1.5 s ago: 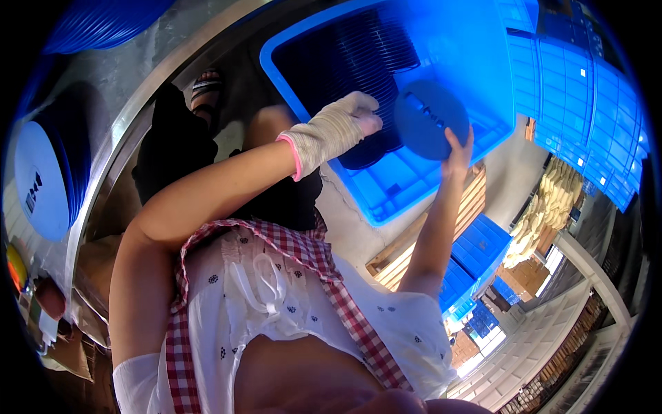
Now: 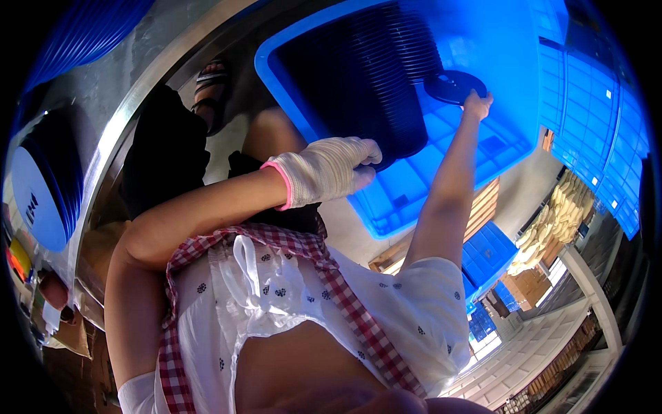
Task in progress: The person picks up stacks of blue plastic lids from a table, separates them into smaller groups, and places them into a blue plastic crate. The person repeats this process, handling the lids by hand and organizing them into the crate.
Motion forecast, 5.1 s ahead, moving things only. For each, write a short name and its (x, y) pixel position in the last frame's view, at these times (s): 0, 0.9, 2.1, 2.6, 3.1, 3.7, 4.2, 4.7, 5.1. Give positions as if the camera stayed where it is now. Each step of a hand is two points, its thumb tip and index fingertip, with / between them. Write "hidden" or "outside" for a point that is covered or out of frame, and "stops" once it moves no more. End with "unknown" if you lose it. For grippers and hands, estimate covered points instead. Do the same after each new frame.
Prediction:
small stack of blue plastic lids: (455, 87) (444, 96) hidden hidden hidden hidden hidden hidden hidden
stack of blue plastic lids: (40, 197) (40, 197) (40, 197) (40, 197) (72, 79) (71, 85) (75, 88) (62, 108) (75, 175)
left hand: (370, 174)/(374, 159) (366, 179)/(371, 164) (379, 170)/(385, 157) (157, 199)/(162, 165) (46, 119)/(51, 110) (53, 106)/(61, 109) (60, 106)/(64, 111) (36, 130)/(37, 128) (40, 202)/(33, 170)
right hand: (469, 91)/(490, 95) (460, 98)/(480, 90) (435, 71)/(441, 64) (292, 156)/(280, 133) outside outside (269, 188)/(261, 171) (266, 166)/(258, 153) (256, 195)/(259, 129)

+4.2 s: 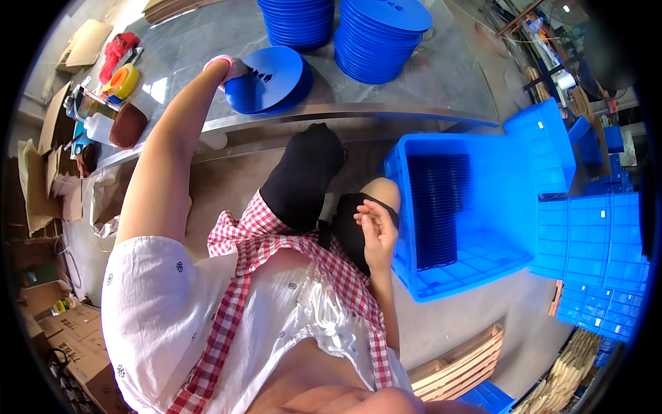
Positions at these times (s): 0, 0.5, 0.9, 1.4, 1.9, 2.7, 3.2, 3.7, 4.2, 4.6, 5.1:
stack of blue plastic lids: (264, 80) (249, 78) (264, 107) (376, 192) (367, 186) (358, 184) (355, 179) (360, 169) (383, 182) (359, 196) (368, 202)
left hand: (249, 76)/(244, 83) (230, 64)/(225, 64) (237, 83)/(249, 70) (352, 186)/(355, 176) (329, 178)/(352, 171) (316, 170)/(334, 165) (325, 157)/(330, 151) (338, 160)/(346, 157) (355, 172)/(364, 162) (335, 175)/(350, 178) (342, 179)/(346, 168)
right hand: (362, 216)/(364, 203) (353, 218)/(352, 207) (365, 204)/(380, 176) (425, 191)/(428, 173) (433, 201)/(435, 176) (439, 199)/(435, 176) (429, 193)/(447, 176) (360, 226)/(390, 181) (408, 208)/(441, 188) (477, 227)/(498, 219) (431, 218)/(442, 203)

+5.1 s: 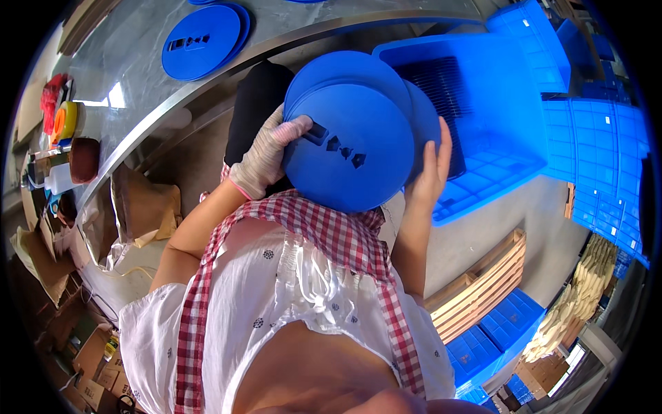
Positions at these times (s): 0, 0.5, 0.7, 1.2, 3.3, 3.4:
stack of blue plastic lids: (350, 137) (342, 136) (348, 141) (318, 157) (387, 97) (385, 96)
few blue plastic lids: hidden hidden hidden (403, 126) (463, 129) (463, 122)
left hand: (309, 119)/(315, 103) (293, 116)/(303, 99) (300, 125)/(310, 106) (279, 139)/(298, 127) (353, 72)/(359, 67) (352, 71)/(360, 66)
right hand: (431, 138)/(440, 118) (398, 140)/(410, 114) (414, 139)/(430, 116) (448, 137)/(462, 123) (467, 124)/(483, 127) (473, 113)/(480, 114)

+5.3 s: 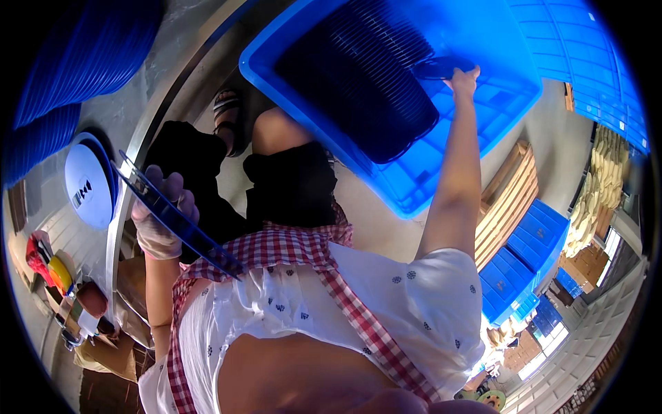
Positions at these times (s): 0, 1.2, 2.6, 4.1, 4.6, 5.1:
stack of blue plastic lids: (178, 219) (222, 203) (234, 272) (235, 282) (231, 281) (225, 288)
left hand: (146, 196)/(154, 189) (173, 249)/(169, 184) (208, 272)/(208, 241) (230, 262)/(215, 236) (222, 272)/(203, 243) (202, 280)/(207, 249)
right hand: (452, 68)/(477, 68) (264, 172)/(267, 108) (255, 256)/(235, 222) (242, 271)/(218, 241) stops

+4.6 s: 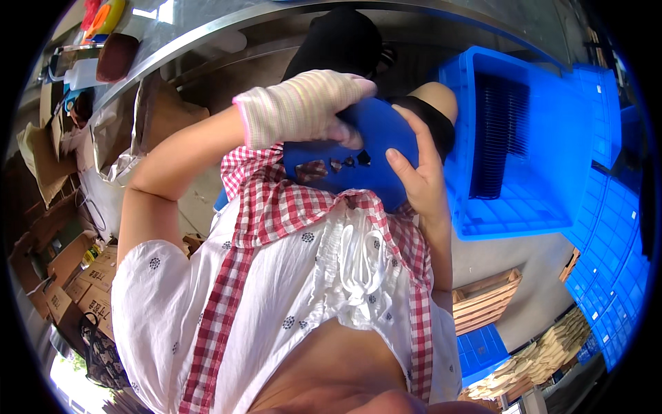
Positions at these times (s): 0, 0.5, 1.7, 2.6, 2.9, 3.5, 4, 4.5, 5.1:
stack of blue plastic lids: (352, 153) (350, 150) (355, 145) (354, 147) (377, 136) (405, 122) (420, 122) (473, 103) (465, 104)
left hand: (351, 138)/(364, 100) (358, 117)/(376, 105) (357, 99)/(344, 104) (361, 135)/(371, 93) (379, 104)/(376, 93) (395, 69)/(383, 73) (427, 65)/(430, 59) (431, 70)/(444, 44) (447, 42)/(446, 57)
right hand: (390, 147)/(398, 108) (389, 149)/(398, 108) (391, 150)/(397, 125) (390, 147)/(397, 125) (418, 146)/(425, 125) (449, 141)/(457, 126) (458, 142)/(471, 124) (506, 137)/(513, 122) (502, 139)/(510, 125)

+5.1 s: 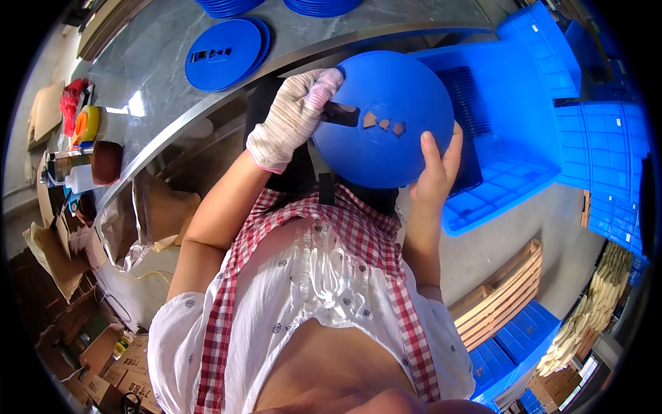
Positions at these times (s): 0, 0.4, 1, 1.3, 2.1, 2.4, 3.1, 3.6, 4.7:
stack of blue plastic lids: (383, 119) (384, 119) (392, 132) (386, 135) (416, 112) hidden hidden hidden hidden
short stack of blue plastic lids: (225, 54) (225, 54) (230, 55) (234, 57) (322, 96) (347, 142) (322, 164) (317, 170) (302, 184)
left hand: (341, 78)/(352, 88) (356, 102)/(355, 96) (197, 53)/(187, 49) (205, 50)/(200, 43) (280, 85)/(281, 52) (311, 135)/(307, 92) (301, 153)/(304, 142) (296, 159)/(297, 134) (313, 148)/(317, 142)
right hand: (430, 132)/(437, 114) (428, 133)/(438, 114) (429, 138)/(434, 121) (423, 143)/(427, 124) (441, 128)/(448, 110) (401, 148)/(403, 117) (367, 159)/(365, 120) (362, 158)/(360, 129) (339, 162)/(329, 139)

